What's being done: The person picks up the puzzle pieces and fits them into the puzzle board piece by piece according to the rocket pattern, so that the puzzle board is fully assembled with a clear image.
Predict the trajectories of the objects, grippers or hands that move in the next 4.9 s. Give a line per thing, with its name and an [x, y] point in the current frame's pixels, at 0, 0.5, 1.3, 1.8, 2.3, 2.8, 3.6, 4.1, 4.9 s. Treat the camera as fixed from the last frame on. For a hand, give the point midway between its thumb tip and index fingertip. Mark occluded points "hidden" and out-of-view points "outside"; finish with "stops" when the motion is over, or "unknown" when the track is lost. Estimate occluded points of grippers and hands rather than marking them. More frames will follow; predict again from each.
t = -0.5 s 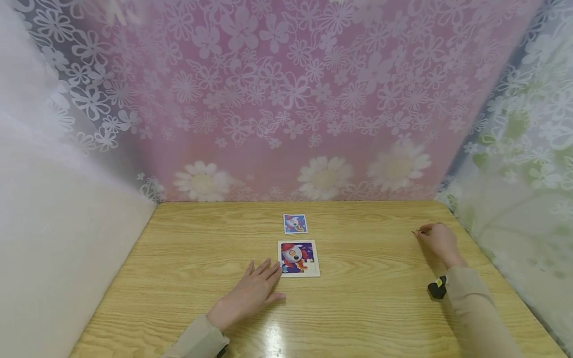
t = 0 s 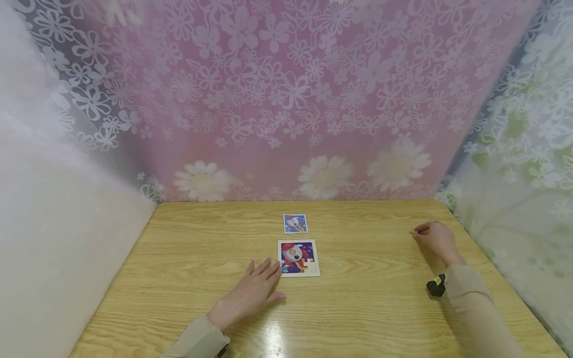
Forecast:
colorful jigsaw puzzle piece: [416, 234] [420, 233] [399, 232] [381, 233] [360, 235] [339, 241] [316, 258] [310, 264] [309, 266]
right hand: [420, 233] [420, 232] [405, 226] [387, 227] [367, 230] [346, 237] [324, 254] [317, 256] [310, 261]

